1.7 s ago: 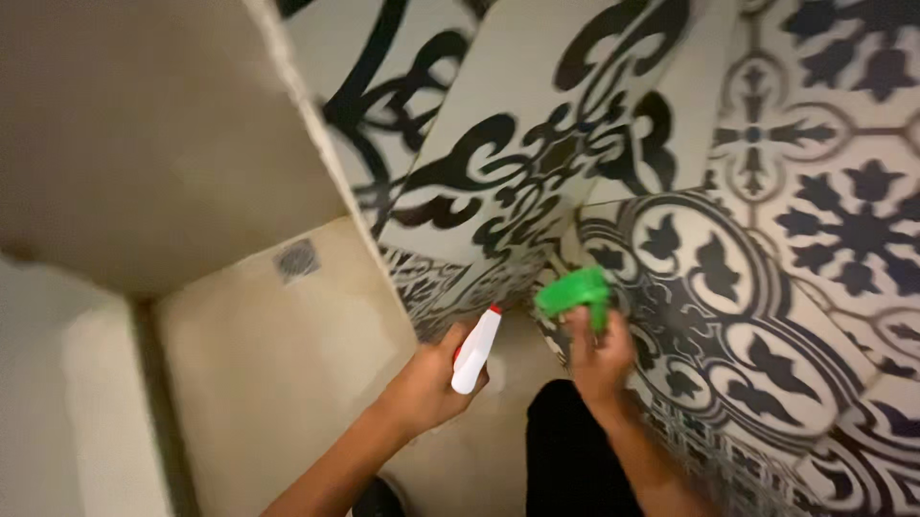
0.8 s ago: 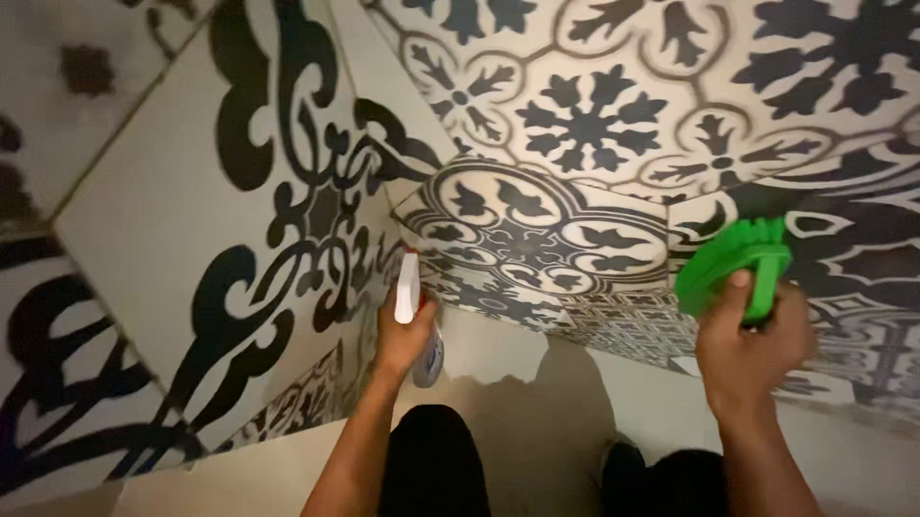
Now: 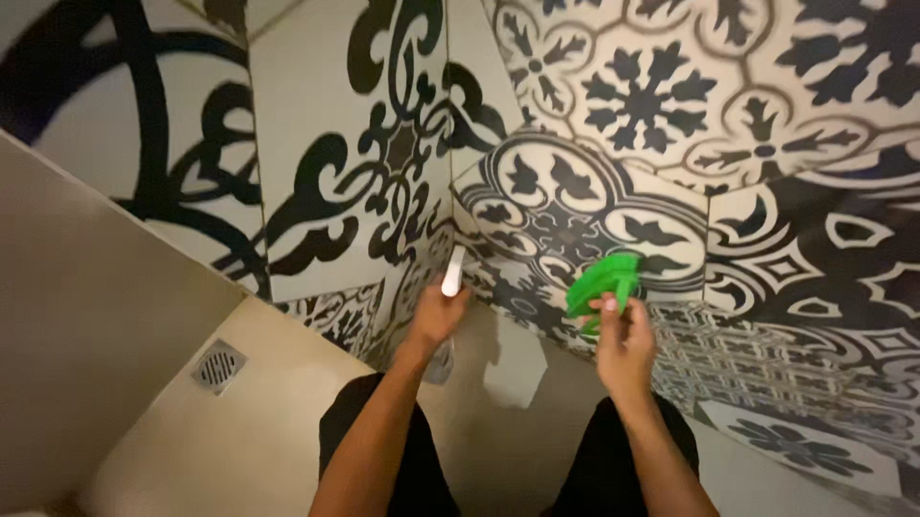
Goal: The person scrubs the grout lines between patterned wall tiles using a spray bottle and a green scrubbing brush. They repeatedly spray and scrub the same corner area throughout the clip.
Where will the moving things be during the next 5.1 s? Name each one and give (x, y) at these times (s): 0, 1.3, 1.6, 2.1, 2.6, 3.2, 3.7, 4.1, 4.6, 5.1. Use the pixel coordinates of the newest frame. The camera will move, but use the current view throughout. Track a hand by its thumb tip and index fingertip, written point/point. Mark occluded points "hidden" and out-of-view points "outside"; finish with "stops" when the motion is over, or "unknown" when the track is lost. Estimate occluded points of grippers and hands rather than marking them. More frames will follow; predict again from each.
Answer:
spray bottle with white and red trigger head: (453, 279) (436, 300) stops
green scrubbing brush: (604, 286) (466, 220) (466, 241) (473, 250) (476, 250) (478, 250) (477, 249) (471, 237) (479, 241) (478, 243)
left hand: (466, 291)/(462, 291) (447, 305)/(434, 281) (450, 295)/(436, 271) (449, 305)/(436, 277) (448, 299)/(440, 283) (447, 299)/(436, 271) (451, 300)/(439, 273) stops
right hand: (610, 303)/(603, 300) (448, 240)/(453, 246) (451, 260)/(456, 270) (456, 268)/(458, 269) (461, 265)/(462, 268) (459, 266)/(463, 274) (462, 266)/(470, 276) (454, 255)/(458, 268) (464, 260)/(463, 270) (469, 260)/(469, 271)

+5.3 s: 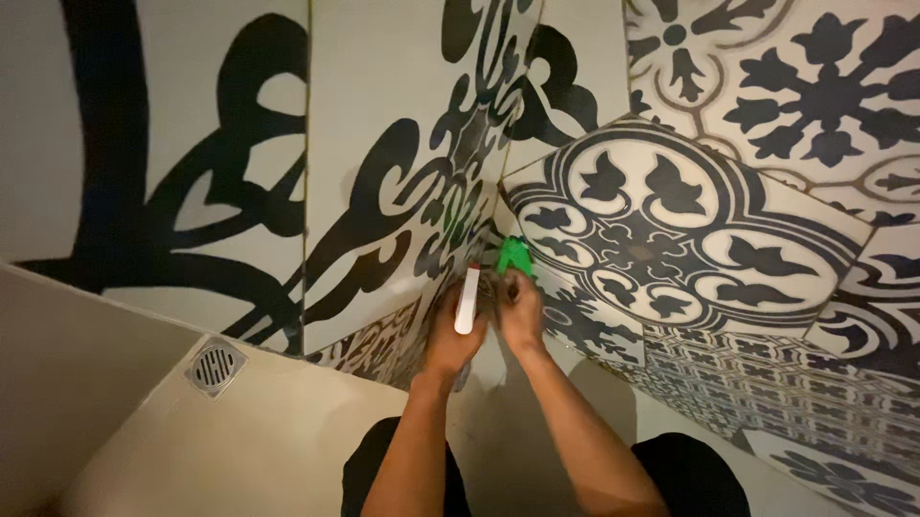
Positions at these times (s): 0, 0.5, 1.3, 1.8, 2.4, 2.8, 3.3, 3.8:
spray bottle with white and red trigger head: (466, 309) (464, 311) (468, 309) (468, 309) (491, 307) (503, 334) (453, 378) (478, 345)
green scrubbing brush: (513, 256) (506, 259) (510, 223) (514, 223) (559, 299) (662, 311) (654, 303) (649, 303)
left hand: (485, 311)/(474, 283) (484, 313)/(470, 282) (481, 315)/(470, 285) (487, 317)/(470, 284) (503, 317)/(493, 290) (521, 340)/(503, 336) (482, 376)/(470, 364) (498, 352)/(490, 322)
right hand: (496, 280)/(501, 283) (485, 279)/(487, 281) (491, 244)/(491, 252) (504, 243)/(501, 248) (548, 313)/(553, 315) (654, 334)/(657, 331) (639, 324)/(639, 321) (631, 323)/(629, 331)

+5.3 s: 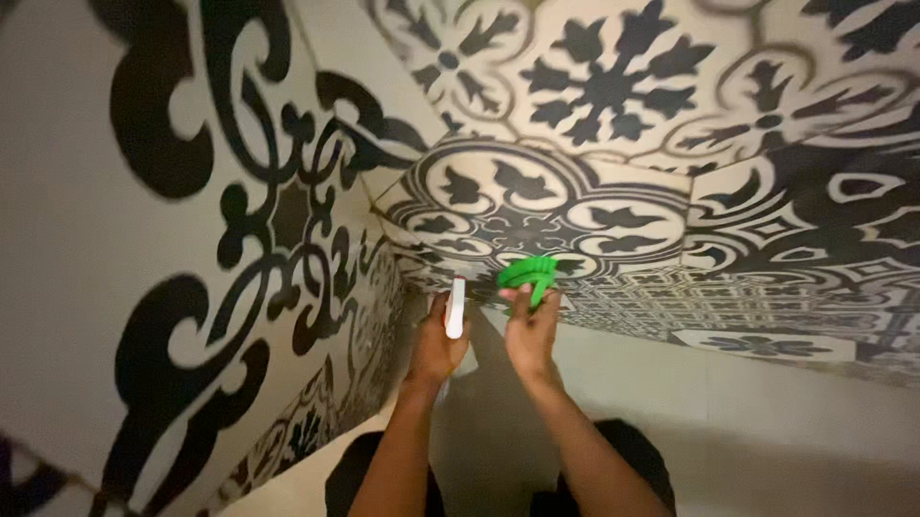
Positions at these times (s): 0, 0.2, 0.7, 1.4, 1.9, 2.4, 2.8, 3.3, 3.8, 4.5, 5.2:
spray bottle with white and red trigger head: (454, 314) (460, 343) (470, 323) (436, 302) (411, 306) (413, 306) (406, 307) (399, 315) (399, 313) (413, 334) (427, 359)
green scrubbing brush: (529, 276) (530, 289) (553, 321) (501, 322) (452, 276) (446, 274) (432, 267) (441, 273) (433, 274) (424, 265) (416, 267)
left hand: (466, 324)/(454, 295) (475, 347)/(463, 319) (487, 335)/(474, 311) (448, 315)/(445, 305) (428, 315)/(420, 308) (427, 309)/(419, 300) (420, 311)/(411, 304) (416, 315)/(408, 307) (412, 314)/(406, 304) (427, 353)/(409, 318) (448, 384)/(452, 382)
right hand: (528, 282)/(525, 286) (533, 301)/(532, 310) (549, 329)/(552, 333) (486, 344)/(498, 335) (433, 303)/(445, 293) (431, 302)/(437, 294) (419, 304)/(420, 287) (424, 303)/(427, 295) (435, 285)/(421, 280) (410, 314)/(413, 284) (404, 299)/(420, 302)

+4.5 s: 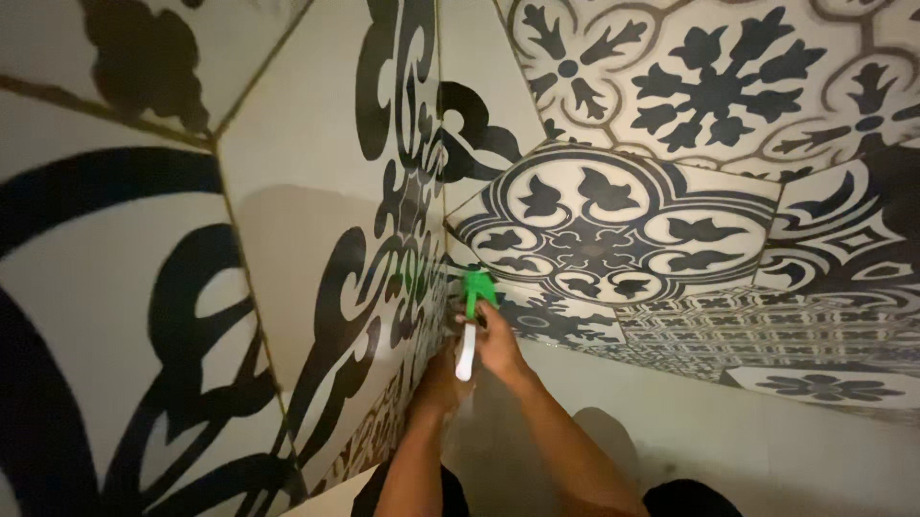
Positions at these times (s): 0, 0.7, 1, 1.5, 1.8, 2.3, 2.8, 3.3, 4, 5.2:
spray bottle with white and red trigger head: (466, 358) (486, 381) (484, 366) (525, 365) (576, 362) (608, 364) (604, 401) (576, 351) (570, 353) (545, 346)
green scrubbing brush: (477, 289) (469, 291) (524, 307) (574, 346) (637, 360) (650, 383) (615, 413) (635, 391) (622, 348) (591, 316)
left hand: (481, 377)/(460, 342) (508, 408)/(513, 406) (501, 385)/(502, 372) (549, 362)/(534, 344) (596, 364)/(585, 357) (630, 359)/(623, 359) (607, 339)/(601, 338) (598, 373)/(581, 348) (584, 381)/(568, 354) (557, 368)/(545, 335)
right hand: (462, 338)/(467, 308) (456, 323)/(471, 327) (510, 338)/(511, 327) (570, 368)/(570, 361) (624, 383)/(628, 383) (649, 414)/(649, 410) (610, 398)/(602, 414) (620, 394)/(621, 397) (628, 359)/(616, 364) (593, 328)/(589, 333)

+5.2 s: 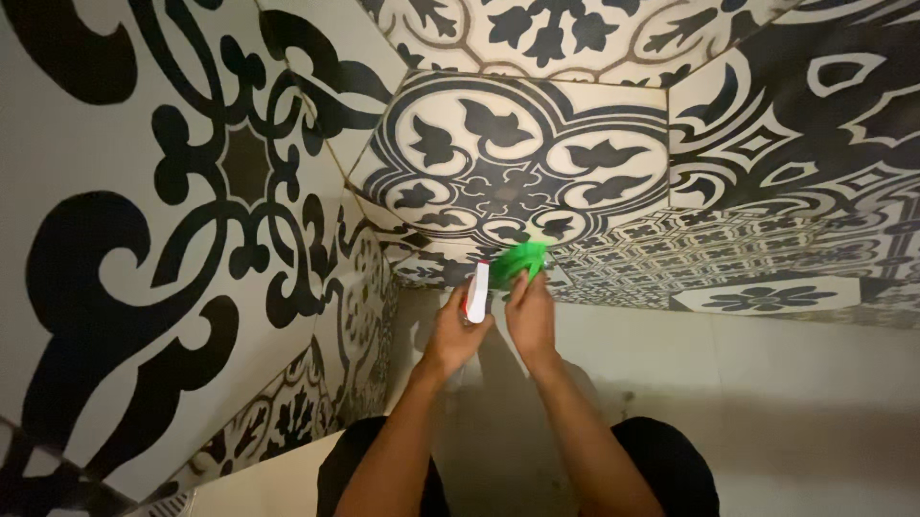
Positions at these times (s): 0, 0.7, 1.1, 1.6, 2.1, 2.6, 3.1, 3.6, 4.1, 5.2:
spray bottle with white and red trigger head: (477, 299) (458, 294) (437, 291) (449, 305) (474, 304) (445, 297) (402, 296) (401, 296) stops
green scrubbing brush: (520, 263) (512, 264) (514, 272) (500, 267) (540, 266) (530, 265) (490, 266) (470, 263) (459, 263) (434, 250)
left hand: (490, 319)/(477, 289) (473, 309)/(456, 278) (453, 310)/(440, 280) (456, 327)/(449, 292) (482, 328)/(476, 301) (460, 319)/(450, 295) (412, 308)/(410, 306) stops
right hand: (523, 275)/(521, 280) (513, 275)/(513, 289) (513, 283)/(512, 292) (497, 283)/(498, 284) (538, 277)/(539, 283) (529, 275)/(528, 283) (483, 276)/(484, 283) (461, 278)/(464, 285) (449, 276)/(453, 287) (423, 268)/(430, 273)

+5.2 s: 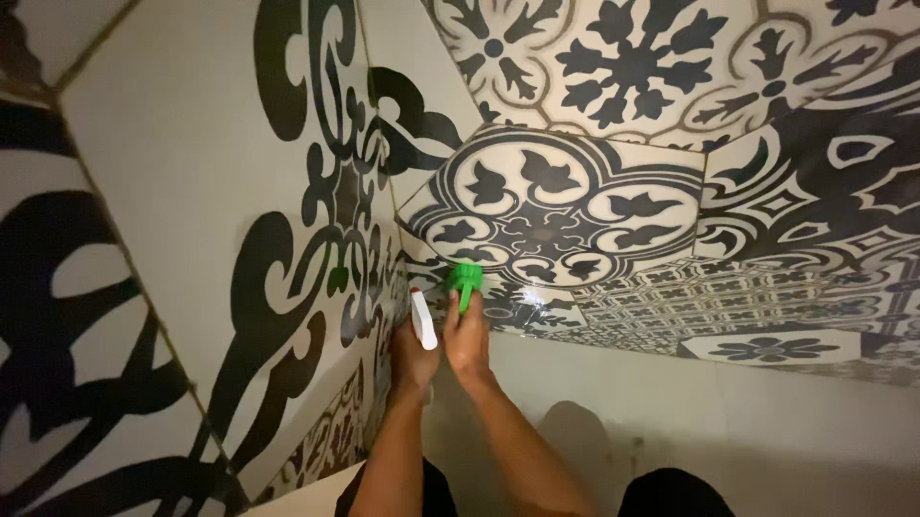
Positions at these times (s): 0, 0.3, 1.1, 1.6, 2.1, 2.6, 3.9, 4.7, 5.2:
spray bottle with white and red trigger head: (424, 325) (426, 325) (427, 325) (424, 326) (425, 323) (422, 322) (507, 374) (598, 323) (582, 324)
green scrubbing brush: (464, 280) (461, 287) (501, 283) (511, 284) (537, 287) (556, 286) (520, 414) (595, 413) (601, 398)
left hand: (436, 334)/(433, 328) (437, 336)/(435, 327) (433, 343)/(432, 336) (435, 336)/(426, 333) (434, 333)/(430, 334) (430, 334)/(425, 333) (510, 334)/(511, 334) (624, 336)/(615, 318) (598, 340)/(589, 304)
right hand: (453, 296)/(458, 302) (444, 301)/(452, 313) (487, 293)/(485, 299) (497, 295)/(497, 300) (529, 298)/(526, 300) (544, 295)/(543, 301) (528, 378)/(508, 400) (604, 410)/(591, 422) (601, 402)/(591, 416)

